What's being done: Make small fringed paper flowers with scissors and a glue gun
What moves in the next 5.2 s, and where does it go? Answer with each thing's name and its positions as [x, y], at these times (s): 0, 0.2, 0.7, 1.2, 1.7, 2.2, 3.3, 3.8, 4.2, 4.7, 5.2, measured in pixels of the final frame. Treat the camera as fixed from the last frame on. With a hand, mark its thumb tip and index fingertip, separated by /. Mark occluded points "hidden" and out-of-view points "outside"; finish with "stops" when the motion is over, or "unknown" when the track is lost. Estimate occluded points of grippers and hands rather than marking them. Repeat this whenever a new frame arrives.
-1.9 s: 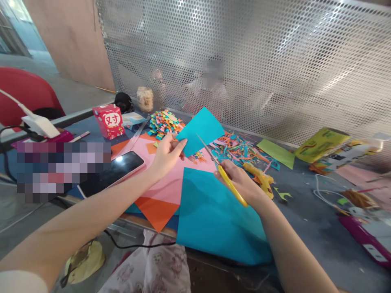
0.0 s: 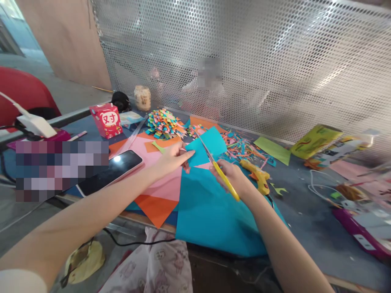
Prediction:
small teal paper piece: [203, 147] [194, 150] [189, 141] [184, 129] [195, 142] [197, 144] [198, 141] [196, 137] [196, 139] [194, 138] [192, 138]
left hand: [198, 152]/[189, 153] [188, 144]/[180, 147] [190, 145]/[188, 148] [186, 135]/[186, 151] [200, 151]/[197, 166] [199, 154]/[198, 170] [198, 149]/[194, 164] [192, 143]/[188, 157] [193, 145]/[189, 156] [188, 141]/[183, 153] [184, 138]/[180, 149]

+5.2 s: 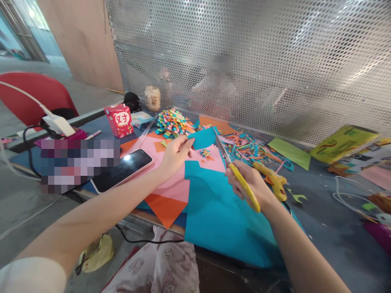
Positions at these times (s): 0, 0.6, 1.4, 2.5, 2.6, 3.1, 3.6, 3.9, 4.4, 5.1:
yellow-handled scissors: [232, 167] [233, 167] [232, 170] [229, 168] [228, 168] [243, 162] [231, 168] stops
small teal paper piece: [202, 138] [203, 140] [198, 141] [198, 151] [200, 156] [219, 161] [203, 136] [207, 141] stops
left hand: [195, 138]/[190, 150] [195, 138]/[192, 146] [189, 135]/[188, 135] [196, 139]/[196, 139] [202, 144]/[201, 144] [220, 171]/[209, 169] [206, 145]/[197, 150] [211, 150]/[202, 154] [212, 155]/[204, 160] [210, 155]/[205, 161]

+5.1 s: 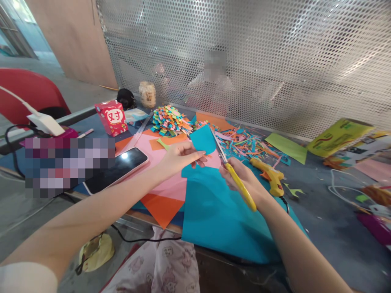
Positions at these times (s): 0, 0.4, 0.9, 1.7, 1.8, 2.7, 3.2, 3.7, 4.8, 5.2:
left hand: [207, 152]/[202, 158] [206, 152]/[201, 157] [206, 149]/[198, 153] [206, 147]/[197, 152] [206, 148]/[198, 153] [204, 143]/[195, 148] [197, 138]/[193, 142] [198, 138]/[193, 142] [195, 138]/[193, 138] [192, 136]/[193, 136]

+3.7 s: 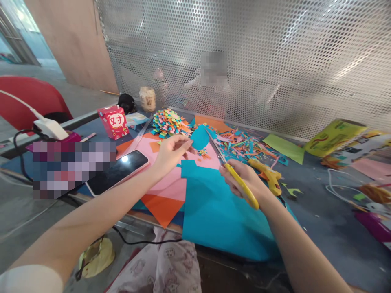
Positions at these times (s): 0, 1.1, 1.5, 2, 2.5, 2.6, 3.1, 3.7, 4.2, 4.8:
yellow-handled scissors: [227, 166] [227, 167] [226, 167] [228, 168] [234, 174] [234, 172] [228, 172] [229, 169] [229, 167] [252, 149]
small teal paper piece: [200, 138] [199, 143] [196, 143] [196, 146] [193, 172] [195, 179] [195, 178] hidden hidden hidden
left hand: [196, 140]/[191, 144] [193, 140]/[192, 140] [190, 138]/[192, 138] [191, 138]/[193, 139] [199, 166]/[202, 170] [201, 170]/[203, 173] [180, 156]/[176, 158] [180, 148]/[176, 142] [205, 173]/[194, 162] [219, 140]/[214, 141]
right hand: [213, 167]/[227, 174] [213, 168]/[227, 175] [213, 169]/[227, 176] [214, 170]/[227, 177] [213, 164]/[231, 171] [215, 163]/[232, 169] [214, 166]/[228, 169] [217, 162]/[228, 164] [221, 161]/[230, 162] [246, 146]/[254, 155]

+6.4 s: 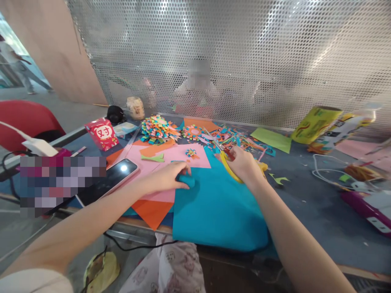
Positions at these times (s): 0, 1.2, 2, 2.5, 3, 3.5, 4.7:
yellow-handled scissors: [225, 158] [223, 156] [221, 163] [214, 169] stops
small teal paper piece: [186, 180] hidden [191, 142] [191, 144] [192, 145] [191, 143] [188, 139]
left hand: [187, 187]/[188, 176] [213, 210]/[213, 209] [190, 148]/[189, 152] [193, 150]/[190, 155] [193, 152]/[189, 158] [191, 149]/[184, 159] [184, 140]/[184, 147]
right hand: [216, 155]/[228, 158] [209, 154]/[221, 157] [204, 163]/[214, 158] [197, 171]/[208, 170] [198, 170]/[209, 171] stops

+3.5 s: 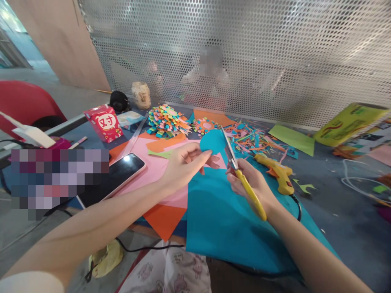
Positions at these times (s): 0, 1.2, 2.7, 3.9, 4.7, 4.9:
left hand: [214, 150]/[204, 161] [206, 138]/[202, 146] [205, 139]/[200, 141] [201, 135]/[200, 136] [215, 145]/[205, 146] [214, 144]/[203, 142]

